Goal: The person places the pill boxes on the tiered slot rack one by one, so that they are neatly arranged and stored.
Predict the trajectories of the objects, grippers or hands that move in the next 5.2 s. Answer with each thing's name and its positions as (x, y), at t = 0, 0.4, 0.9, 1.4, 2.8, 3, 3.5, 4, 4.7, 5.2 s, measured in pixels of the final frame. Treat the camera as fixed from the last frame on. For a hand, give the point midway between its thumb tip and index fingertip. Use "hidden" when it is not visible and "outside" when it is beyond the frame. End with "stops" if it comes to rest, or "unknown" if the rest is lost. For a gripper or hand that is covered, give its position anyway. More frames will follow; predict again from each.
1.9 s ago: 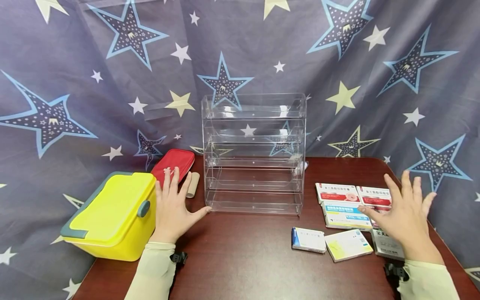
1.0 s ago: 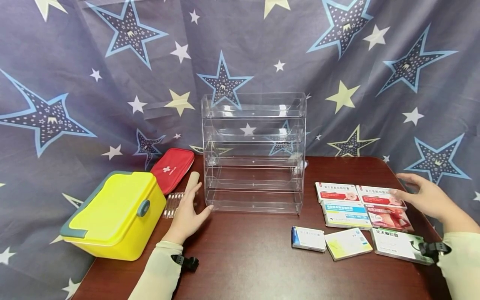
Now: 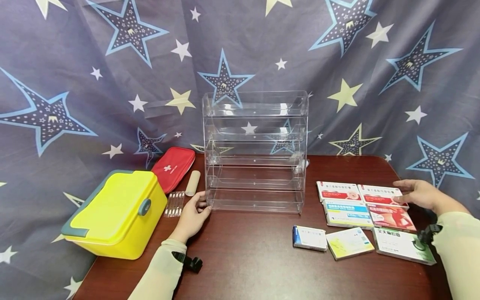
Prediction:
white and red pill box: (383, 196) (383, 196) (383, 194) (385, 191) (259, 88) (249, 91) (232, 100) stops
right hand: (388, 191) (387, 194) (389, 193) (396, 187) (276, 81) (262, 85) (245, 93) (243, 93) (246, 91) (318, 120)

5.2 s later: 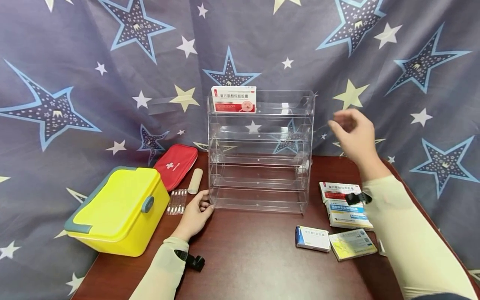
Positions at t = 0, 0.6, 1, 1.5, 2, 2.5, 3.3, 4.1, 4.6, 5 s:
white and red pill box: (341, 192) (341, 192) (341, 192) (345, 193) (344, 194) (347, 191) (351, 186) (356, 91) (296, 70) (287, 86)
right hand: (325, 120) (346, 183) (347, 188) (347, 191) (347, 191) (351, 189) (360, 183) (375, 96) (315, 72) (304, 83)

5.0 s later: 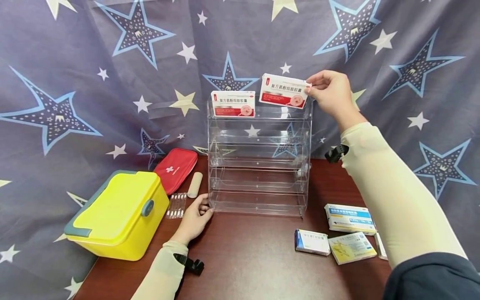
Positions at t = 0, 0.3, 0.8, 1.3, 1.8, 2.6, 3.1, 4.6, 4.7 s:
white and red pill box: (284, 91) (282, 96) (281, 103) stops
right hand: (301, 87) (298, 91) (296, 95) (296, 95) (296, 94) (297, 95) (333, 114) (398, 217) (398, 218)

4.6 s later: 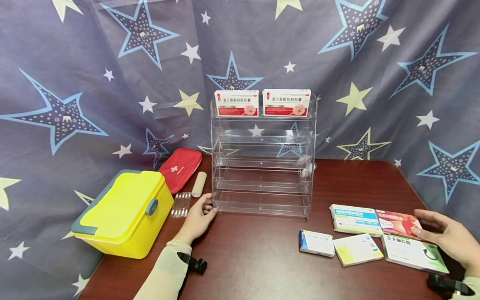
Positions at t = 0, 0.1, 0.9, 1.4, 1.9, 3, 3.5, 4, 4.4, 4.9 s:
red pill box: (399, 224) (399, 224) (399, 223) (400, 223) (403, 222) (406, 220) (401, 187) (307, 125) (255, 118) (240, 122)
right hand: (406, 219) (406, 219) (407, 220) (408, 220) (412, 217) (418, 214) (419, 187) (324, 122) (267, 113) (250, 118)

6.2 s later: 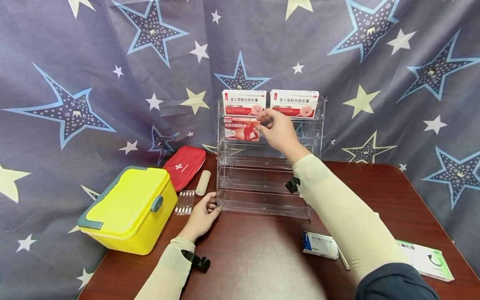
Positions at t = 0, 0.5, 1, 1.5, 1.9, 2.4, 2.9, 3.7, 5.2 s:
white, blue and yellow pill box: (360, 223) (360, 223) (360, 223) (360, 223) (360, 223) (367, 222) (366, 222) (367, 219) (370, 203)
right hand: (252, 124) (253, 124) (303, 146) (360, 203) (367, 215) (368, 219) (369, 219) (372, 217) (384, 202)

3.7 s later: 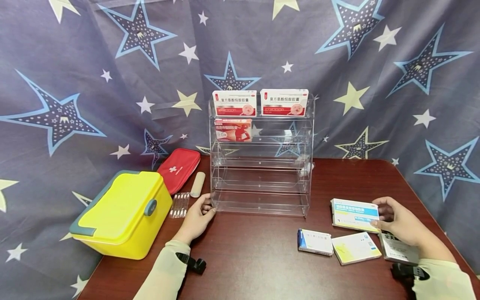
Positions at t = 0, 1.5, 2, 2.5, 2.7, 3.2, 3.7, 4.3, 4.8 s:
white, blue and yellow pill box: (355, 215) (360, 199) (343, 131) (286, 111) (281, 116) (278, 129) stops
right hand: (365, 212) (375, 197) (366, 131) (303, 104) (297, 108) (292, 118) (294, 119) (295, 120) (350, 162)

